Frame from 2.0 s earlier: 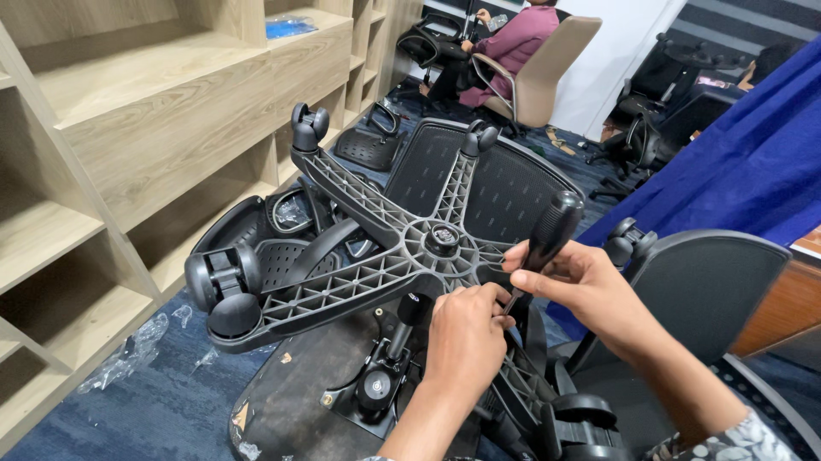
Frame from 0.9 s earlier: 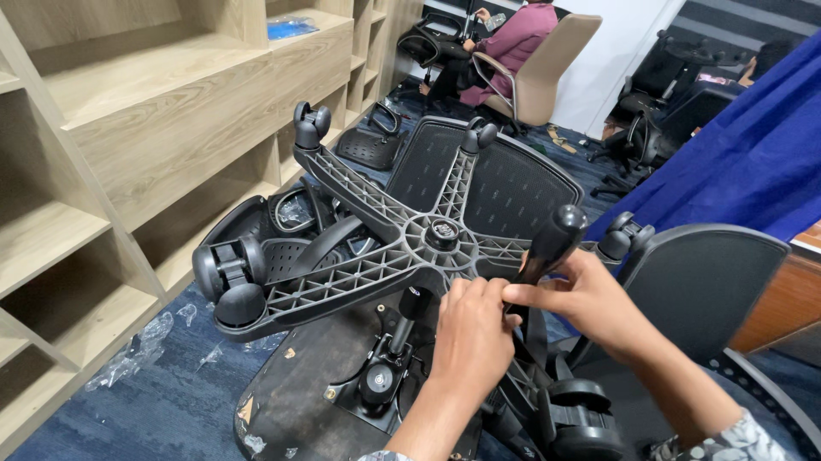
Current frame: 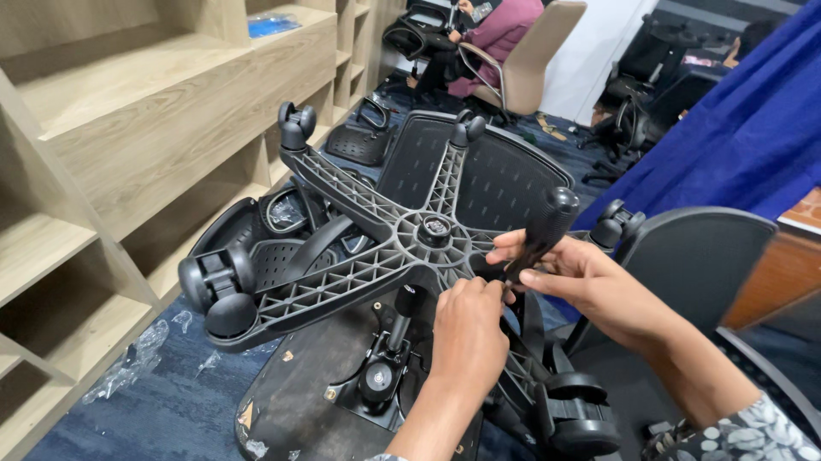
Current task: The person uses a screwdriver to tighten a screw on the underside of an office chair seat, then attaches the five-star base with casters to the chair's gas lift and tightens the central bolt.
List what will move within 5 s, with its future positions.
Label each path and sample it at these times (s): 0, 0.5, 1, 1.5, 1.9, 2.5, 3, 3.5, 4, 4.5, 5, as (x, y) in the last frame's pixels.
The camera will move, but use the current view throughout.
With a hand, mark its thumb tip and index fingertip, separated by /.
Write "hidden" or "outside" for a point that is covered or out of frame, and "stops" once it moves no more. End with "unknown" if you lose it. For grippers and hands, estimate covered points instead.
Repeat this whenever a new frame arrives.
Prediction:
black-handled screwdriver: (535, 239) (557, 242) (559, 233) (536, 224) (542, 222) (535, 227) (528, 225) (515, 216) (518, 210) (515, 215) (505, 216)
left hand: (494, 313)/(503, 304) (510, 299)/(507, 287) (504, 307)/(512, 284) (508, 286)/(509, 281) (518, 295)/(511, 269) (505, 298)/(497, 276) (503, 310)/(498, 275) (508, 300)/(488, 279) (510, 300)/(499, 271) (502, 300)/(498, 274) (502, 300)/(493, 278)
right hand: (525, 276)/(500, 247) (518, 272)/(522, 262) (528, 272)/(527, 257) (529, 255)/(504, 241) (528, 264)/(513, 232) (510, 272)/(510, 249) (520, 266)/(501, 249) (507, 263)/(487, 256) (512, 260)/(499, 245) (520, 253)/(492, 242) (523, 265)/(486, 239)

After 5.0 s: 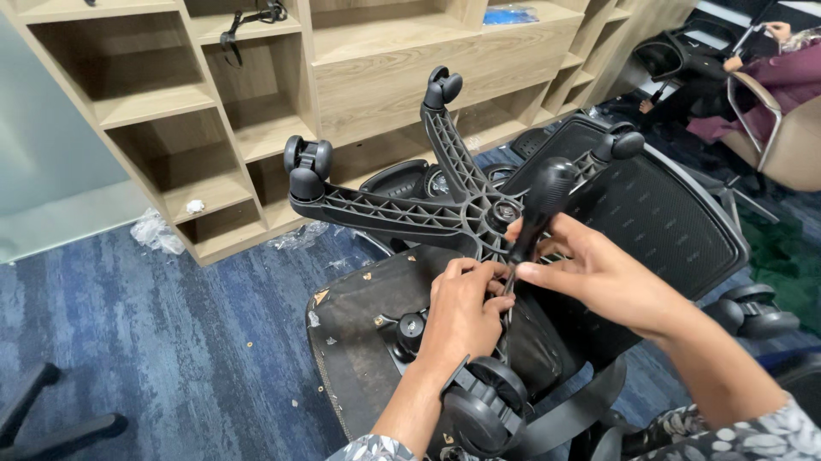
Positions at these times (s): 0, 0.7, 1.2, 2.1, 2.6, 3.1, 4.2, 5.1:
black-handled screwdriver: (536, 219) (527, 220) (543, 217) (547, 225) (555, 231) (561, 247) (532, 215) (547, 224)
right hand: (528, 272)/(511, 234) (522, 263)/(502, 226) (534, 252)/(517, 234) (518, 261)/(520, 234) (539, 271)/(514, 230) (525, 286)/(507, 256) (521, 257)/(506, 244) (506, 257)/(514, 249)

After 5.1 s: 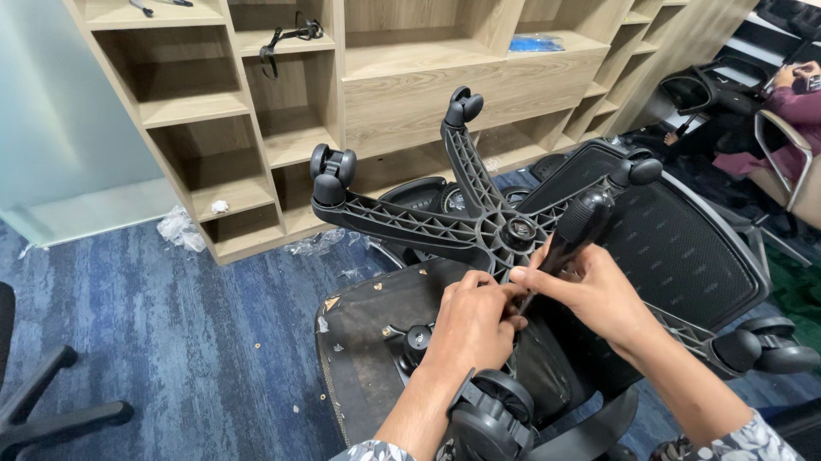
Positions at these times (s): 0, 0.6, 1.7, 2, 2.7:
black-handled screwdriver: (564, 243) (556, 237) (541, 236) (571, 252) (576, 244)
left hand: (515, 321)/(523, 295) (515, 324)/(520, 300) (508, 326)/(510, 307) (513, 325)/(519, 304) (517, 323)/(519, 301)
right hand: (521, 273)/(530, 266) (519, 275)/(537, 267) (538, 279)/(523, 244) (518, 282)/(531, 268) (532, 287)/(532, 268)

